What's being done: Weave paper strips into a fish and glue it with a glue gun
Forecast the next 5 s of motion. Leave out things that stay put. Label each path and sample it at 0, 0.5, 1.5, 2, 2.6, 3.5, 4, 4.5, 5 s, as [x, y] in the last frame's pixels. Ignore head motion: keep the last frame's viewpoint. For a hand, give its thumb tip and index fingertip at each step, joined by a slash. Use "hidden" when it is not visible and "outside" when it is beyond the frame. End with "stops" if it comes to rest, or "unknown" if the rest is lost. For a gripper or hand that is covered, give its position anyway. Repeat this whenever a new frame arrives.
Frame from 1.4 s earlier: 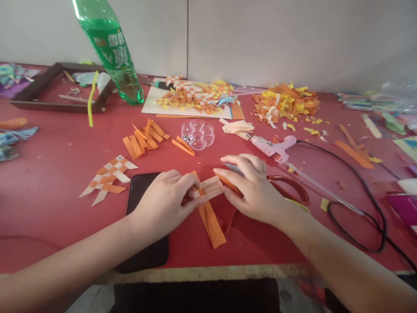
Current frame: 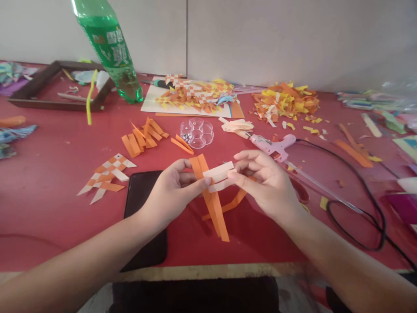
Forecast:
orange and cream paper weave: [210, 185] [213, 182] [209, 176] [220, 188] [221, 189] [219, 194] [195, 167] [206, 189] [205, 192]
folded orange paper strip: [232, 204] [232, 204] [232, 204] hidden hidden hidden [226, 205] [216, 200] [210, 193]
left hand: [215, 178]/[206, 170] [211, 174]/[212, 167] [208, 170]/[205, 162] [223, 186]/[214, 163] [225, 189]/[214, 169] [228, 196]/[221, 181] [188, 160]/[177, 143] [196, 184]/[204, 164] [200, 197]/[203, 191]
right hand: [229, 172]/[235, 161] [231, 179]/[229, 182] [243, 175]/[242, 169] [236, 190]/[245, 156] [229, 188]/[237, 166] [227, 192]/[236, 176] [231, 206]/[227, 210] [229, 197]/[212, 195] [221, 192]/[209, 190]

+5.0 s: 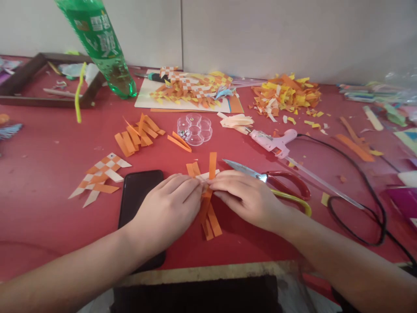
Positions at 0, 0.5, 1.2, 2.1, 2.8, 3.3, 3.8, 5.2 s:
orange and cream paper weave: [204, 191] [207, 195] [207, 196] [208, 198] stops
folded orange paper strip: [208, 193] [214, 199] [216, 200] [216, 204] [217, 206] [217, 207] [218, 207] hidden
left hand: [198, 197]/[201, 191] [202, 202]/[199, 201] [205, 204]/[202, 198] [204, 205]/[202, 199] [201, 202]/[203, 200] [200, 203]/[206, 198] [198, 204]/[206, 199] [196, 207]/[208, 199]
right hand: [220, 192]/[208, 190] [220, 192]/[206, 188] [218, 187]/[209, 183] [219, 191]/[207, 178] [219, 191]/[209, 177] [222, 194]/[209, 176] [222, 194]/[208, 176] [286, 141]/[275, 127]

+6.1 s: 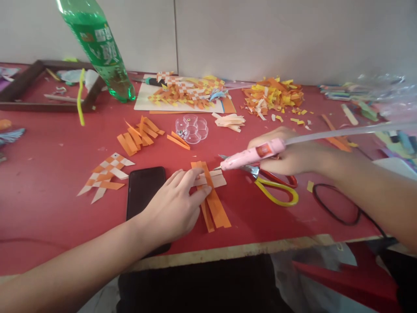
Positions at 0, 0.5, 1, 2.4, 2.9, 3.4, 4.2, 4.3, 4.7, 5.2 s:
pink hot glue gun: [245, 153] [236, 163] [234, 160] [250, 156] [264, 140] [263, 136] stops
left hand: [193, 198]/[207, 188] [194, 198]/[208, 189] [194, 197]/[208, 188] [195, 200]/[207, 191] [194, 200]/[207, 189] [195, 200]/[194, 204] [197, 201]/[204, 195] [197, 200]/[204, 195] [196, 200]/[205, 194] [197, 201]/[208, 191]

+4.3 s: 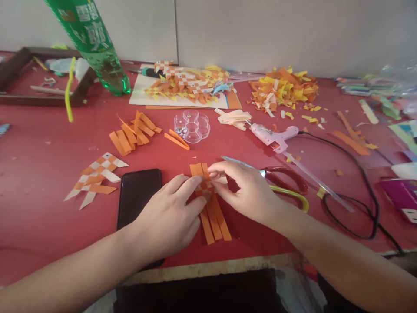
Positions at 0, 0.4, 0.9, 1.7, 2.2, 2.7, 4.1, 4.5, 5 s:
orange and cream paper weave: [208, 195] [209, 195] [210, 195] [210, 197] [210, 197] [210, 196] [203, 192] [201, 194] [200, 186]
left hand: [195, 208]/[203, 200] [194, 208]/[204, 199] [195, 209]/[208, 197] [195, 211]/[210, 188] [196, 211]/[200, 201] [194, 204]/[205, 193] [202, 187]/[195, 174] [200, 200]/[197, 191] [200, 192]/[196, 175]
right hand: [218, 181]/[209, 173] [218, 183]/[207, 176] [218, 181]/[208, 176] [219, 180]/[208, 175] [220, 185]/[214, 190] [224, 192]/[215, 193] [225, 189]/[226, 173] [222, 189]/[216, 193] [223, 191]/[220, 194]

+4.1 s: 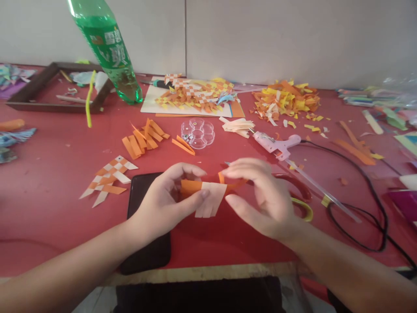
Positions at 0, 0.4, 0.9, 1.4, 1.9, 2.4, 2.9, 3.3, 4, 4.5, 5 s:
orange and cream paper weave: [208, 195] [207, 196] [206, 188] [204, 188] [213, 196] [216, 195] [218, 196] [217, 200] [207, 199] [208, 201] [208, 203]
left hand: [208, 190]/[201, 177] [206, 202]/[204, 192] [205, 194]/[202, 178] [207, 188]/[202, 171] [206, 190]/[204, 170] [204, 197]/[212, 179] [205, 194]/[208, 183] [207, 203]/[210, 183] [206, 192]/[206, 190] [207, 192]/[207, 191] [207, 195]/[209, 196]
right hand: [229, 193]/[230, 177] [226, 192]/[221, 196] [227, 194]/[225, 196] [227, 191]/[223, 183] [231, 187]/[222, 186] [231, 183]/[229, 185] [231, 183]/[229, 186] [227, 187]/[225, 190] [215, 198]/[211, 193] [223, 195]/[217, 192] [222, 197]/[216, 197]

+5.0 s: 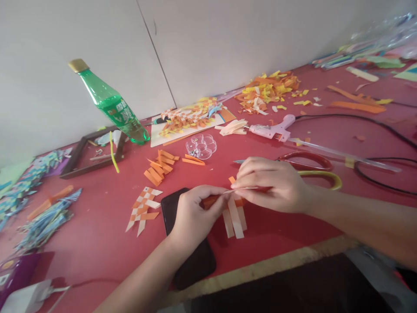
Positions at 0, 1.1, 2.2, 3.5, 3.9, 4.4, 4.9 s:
left hand: [228, 194]/[230, 196] [221, 187]/[215, 189] [214, 196]/[207, 171] [227, 193]/[219, 178] [228, 193]/[216, 176] [229, 195]/[223, 187] [229, 195]/[225, 180]
right hand: [240, 190]/[234, 192] [239, 207]/[230, 187] [247, 182]/[241, 185] [240, 187]/[239, 179] [239, 196]/[237, 189] [241, 196]/[241, 197] [238, 201]/[242, 195]

